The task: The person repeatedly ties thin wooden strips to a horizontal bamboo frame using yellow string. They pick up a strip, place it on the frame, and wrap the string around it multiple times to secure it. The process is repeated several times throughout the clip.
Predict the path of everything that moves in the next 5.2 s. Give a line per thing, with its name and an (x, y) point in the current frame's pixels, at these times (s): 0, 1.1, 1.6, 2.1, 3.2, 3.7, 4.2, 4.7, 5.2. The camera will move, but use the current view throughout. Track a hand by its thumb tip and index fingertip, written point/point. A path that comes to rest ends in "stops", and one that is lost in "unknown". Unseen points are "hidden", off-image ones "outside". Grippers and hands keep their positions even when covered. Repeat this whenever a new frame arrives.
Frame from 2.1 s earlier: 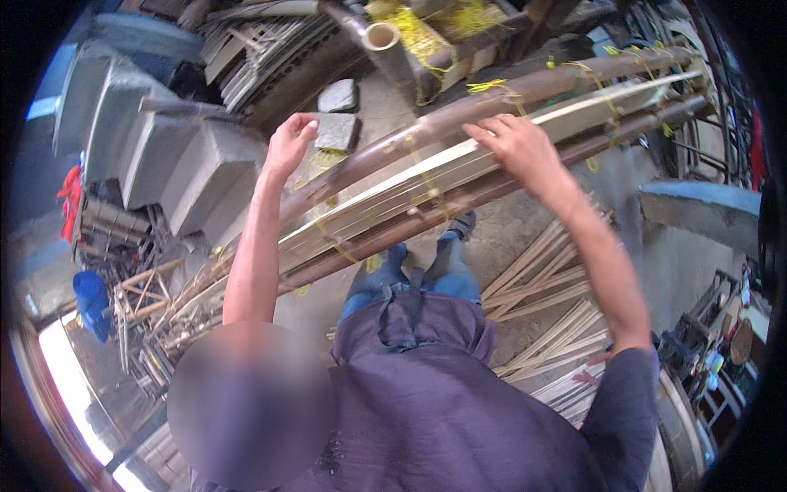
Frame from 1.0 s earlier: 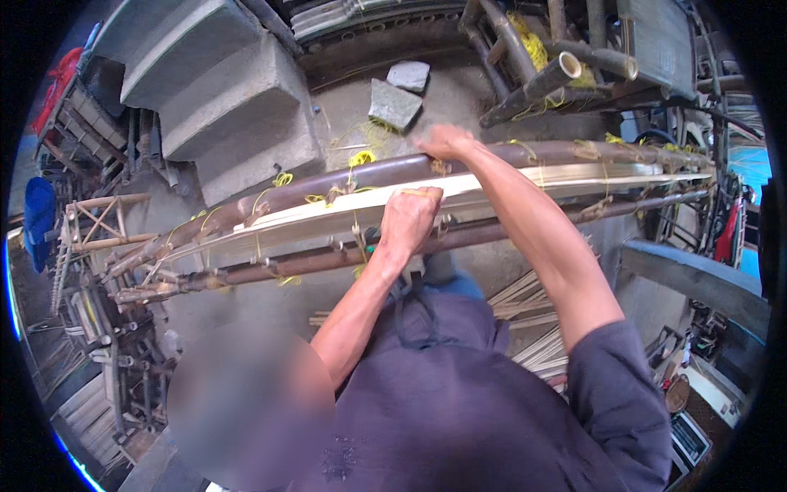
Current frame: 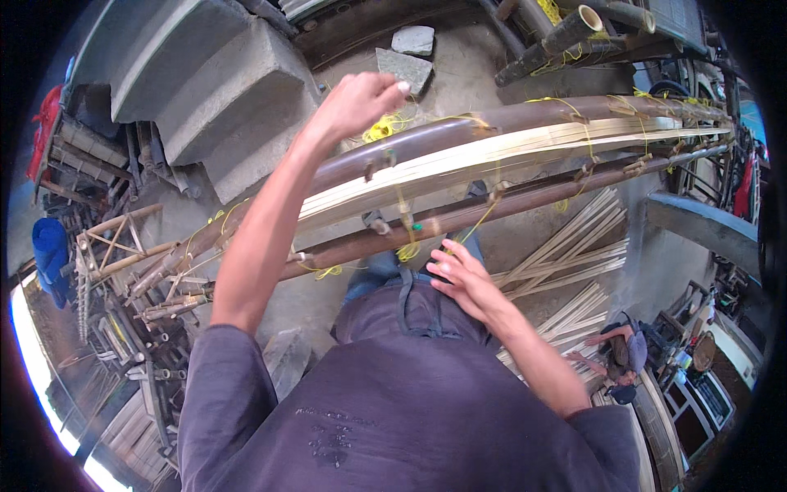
yellow string: (401, 203) (356, 155) (399, 203) (395, 192) (363, 212) stops
yellow string: (288, 229) (288, 229) (288, 229) (288, 229) (254, 208) (269, 249) (229, 270) stops
yellow string: hidden hidden hidden hidden (204, 257) (204, 257) (204, 257) (244, 217) (241, 256)
left hand: (407, 87)/(397, 97) (288, 147)/(308, 157) (385, 123)/(389, 155) (349, 63)/(367, 67) (300, 210)/(298, 209) (284, 148)/(289, 168) (224, 226)/(228, 214) (252, 244)/(247, 243) (223, 175)/(230, 192)
right hand: (441, 264)/(441, 244) (349, 124)/(363, 103) (380, 293)/(397, 286) (491, 256)/(464, 275) (283, 159)/(298, 143) (298, 299)/(304, 296) (253, 316)/(255, 311) (219, 182)/(235, 184) (252, 309)/(259, 304)

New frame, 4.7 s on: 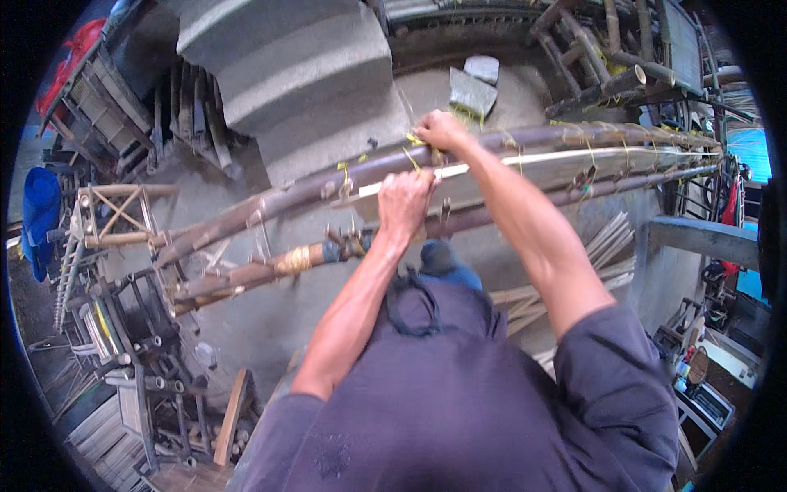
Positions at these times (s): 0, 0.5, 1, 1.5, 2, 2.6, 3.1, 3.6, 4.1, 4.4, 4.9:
long thin bamboo strip: hidden hidden hidden hidden hidden hidden hidden (509, 316) (549, 315) (600, 330) (689, 231)
yellow string: (416, 160) (418, 197) (344, 222) (344, 222) (344, 222) hidden hidden hidden hidden hidden hidden
yellow string: (332, 180) (332, 180) (323, 189) (314, 199) (326, 200) (322, 212) hidden hidden hidden hidden hidden
left hand: (434, 186)/(426, 184) (417, 106)/(415, 127) (331, 226)/(330, 211) (344, 212)/(340, 206) (341, 213)/(339, 212) (345, 126)/(343, 135) (339, 71)/(333, 70) (568, 217)/(575, 201) (566, 208)/(586, 190) (501, 353)/(510, 337) (595, 249)/(588, 246)
right hand: (412, 111)/(413, 124) (399, 273)/(403, 269) (353, 276)/(354, 271) (250, 202)/(244, 196) (289, 130)/(301, 143) (319, 295)/(327, 292) (503, 376)/(504, 374) (497, 320)/(496, 324) (515, 329)/(515, 333) (586, 332)/(584, 335) (612, 311)/(618, 307)

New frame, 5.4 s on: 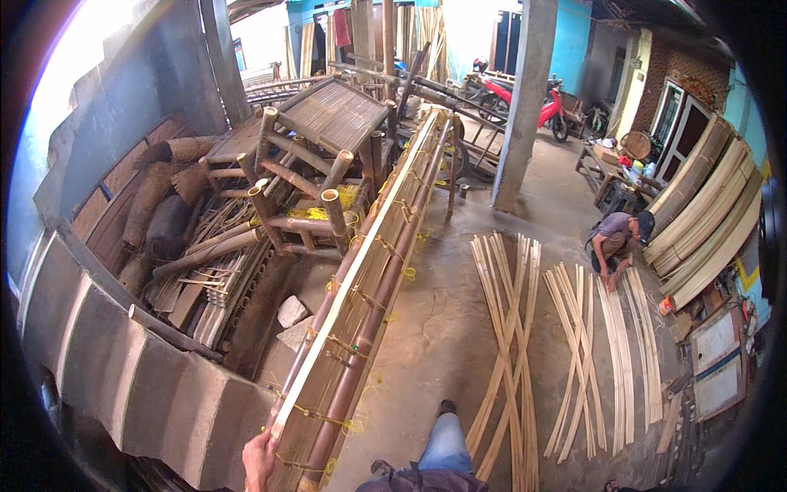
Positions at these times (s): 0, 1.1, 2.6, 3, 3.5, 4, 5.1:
long thin bamboo strip: (363, 261) (420, 145) (422, 137) (417, 135) (412, 140) (420, 138) (414, 150)
yellow string: hidden hidden (429, 100) (437, 117) (433, 128) (441, 117) (441, 117)
left hand: (276, 443)/(271, 434) (428, 143)/(429, 142) (433, 129)/(430, 128) (435, 126)/(434, 129) (409, 133)/(411, 138) (440, 122)/(438, 123) (416, 114)/(420, 116)
right hand: (486, 466)/(483, 468) (478, 255)/(477, 258) (414, 112)/(411, 115) (448, 126)/(451, 130) (456, 144)/(455, 144) (461, 122)/(461, 125) (460, 133)/(460, 133)

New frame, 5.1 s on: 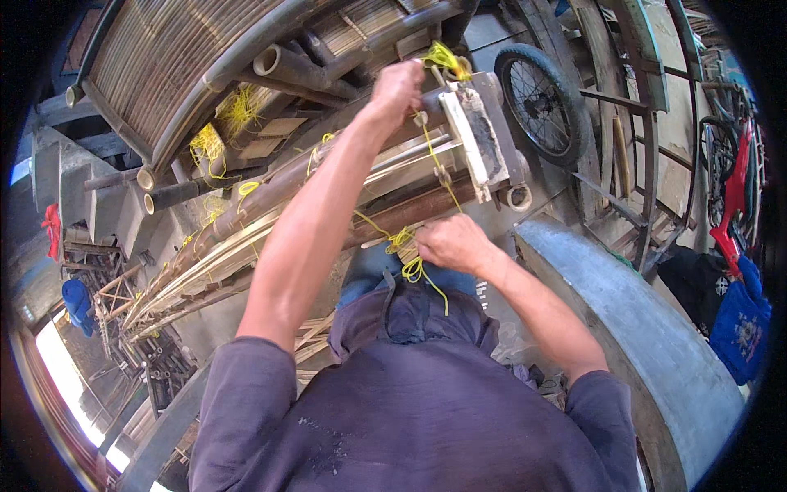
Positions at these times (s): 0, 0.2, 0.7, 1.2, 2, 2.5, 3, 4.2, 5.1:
long thin bamboo strip: (203, 263) (203, 263) (203, 263) (203, 263) (179, 278) (185, 280) (200, 274) (175, 285) (187, 275)
yellow string: (369, 221) (369, 221) (227, 243) (321, 201) (284, 207) stops
yellow string: (239, 241) (239, 241) (239, 241) (239, 241) (236, 262) (221, 221) (265, 234) hidden (267, 227)
yellow string: hidden hidden hidden hidden (209, 261) (209, 261) (209, 261) (183, 254) (204, 278)
left hand: (418, 57)/(418, 79) (361, 69)/(366, 83) (351, 239)/(354, 207) (342, 110)/(330, 118) (269, 242)/(268, 228) (270, 228)/(268, 229) (256, 155)/(258, 170) (223, 259)/(223, 255) (225, 262)/(226, 258)
right hand: (424, 248)/(432, 244) (405, 250)/(403, 224) (275, 232)/(298, 249) (327, 266)/(342, 269) (262, 286)/(265, 282) (204, 194)/(209, 185) (303, 293)/(300, 288) (155, 252)/(161, 239) (201, 299)/(209, 299)

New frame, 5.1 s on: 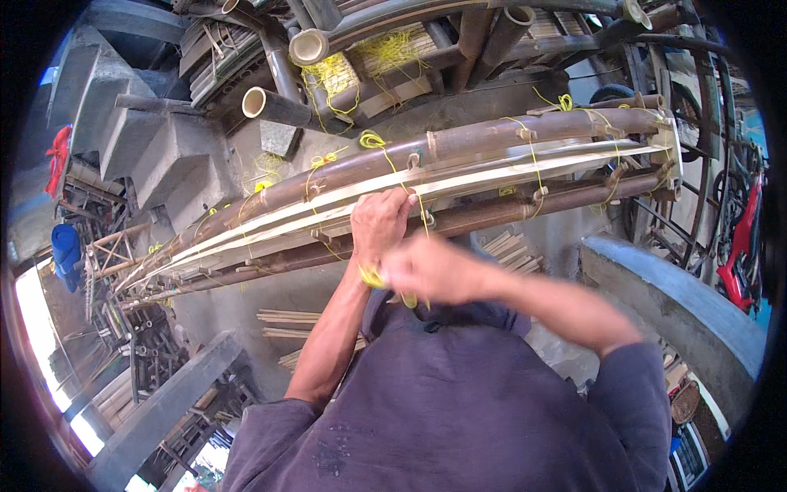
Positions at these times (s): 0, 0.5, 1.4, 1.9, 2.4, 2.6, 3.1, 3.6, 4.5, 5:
long thin bamboo strip: (301, 223) (341, 210) (257, 240) (269, 232) (298, 226) (298, 226) (288, 226) (314, 206) (372, 199) (372, 199)
yellow string: (421, 212) (416, 190) (401, 191) (401, 191) (401, 191) (401, 191) hidden hidden hidden hidden
yellow string: (312, 212) (284, 233) (209, 298) (247, 204) (311, 222) (302, 219) (302, 219) (302, 219) (302, 219) hidden
yellow string: hidden hidden (239, 244) (239, 244) (242, 247) (244, 248) (247, 251) (252, 214) (254, 243) (229, 249)
left hand: (408, 205)/(404, 200) (399, 112)/(392, 125) (309, 225)/(312, 219) (328, 220)/(325, 220) (322, 137)/(326, 153) (306, 135)/(309, 140) (248, 249)/(251, 237) (264, 239)/(264, 239) (273, 147)/(275, 164) (192, 230)/(198, 218)
right hand: (382, 249)/(389, 252) (397, 282)/(402, 276) (260, 345)/(264, 338) (282, 164)/(294, 176) (324, 295)/(328, 293) (330, 253)/(326, 246) (277, 288)/(286, 281) (245, 168)/(263, 167) (276, 296)/(284, 294) (228, 294)/(231, 292)

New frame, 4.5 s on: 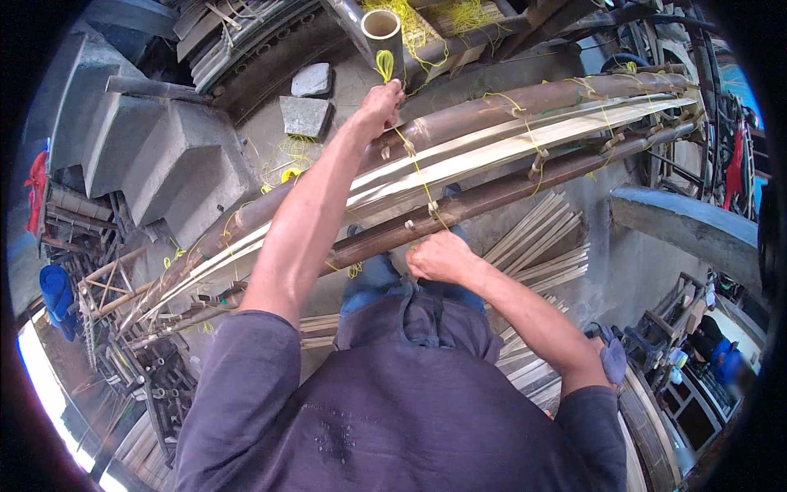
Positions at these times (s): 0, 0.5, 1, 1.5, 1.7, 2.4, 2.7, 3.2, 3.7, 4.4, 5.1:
long thin bamboo strip: (449, 170) (449, 170) (398, 166) (369, 200) (369, 200) (350, 195) (341, 197) (369, 189) stops
yellow string: (264, 203) (264, 203) (264, 203) (264, 203) (261, 206) (245, 222) (237, 230) (240, 260) (205, 276) stops
yellow string: hidden (202, 279) (202, 279) (202, 279) (202, 279) (202, 279) (202, 279) (211, 283) (221, 286) (173, 295) (204, 274)
yellow string: (312, 221) (312, 221) (299, 201) (310, 228) (312, 224) (294, 233) (285, 238) (285, 238) (285, 238) hidden hidden
left hand: (402, 80)/(402, 101) (289, 183)/(292, 168) (325, 214)/(320, 216) (300, 147)/(309, 171) (305, 128)/(310, 149) (248, 258)/(247, 245) (253, 252)/(252, 247) (248, 166)/(256, 173) (181, 278)/(191, 271) (151, 269)/(163, 277) (146, 240)/(151, 230)
right hand: (416, 267)/(425, 263) (336, 280)/(337, 278) (287, 139)/(297, 139) (299, 296)/(314, 292) (308, 300)/(324, 298) (184, 293)/(187, 283) (213, 189)/(221, 184) (258, 311)/(267, 310) (225, 327)/(229, 322) (179, 323)/(193, 324) (207, 333)/(214, 317)

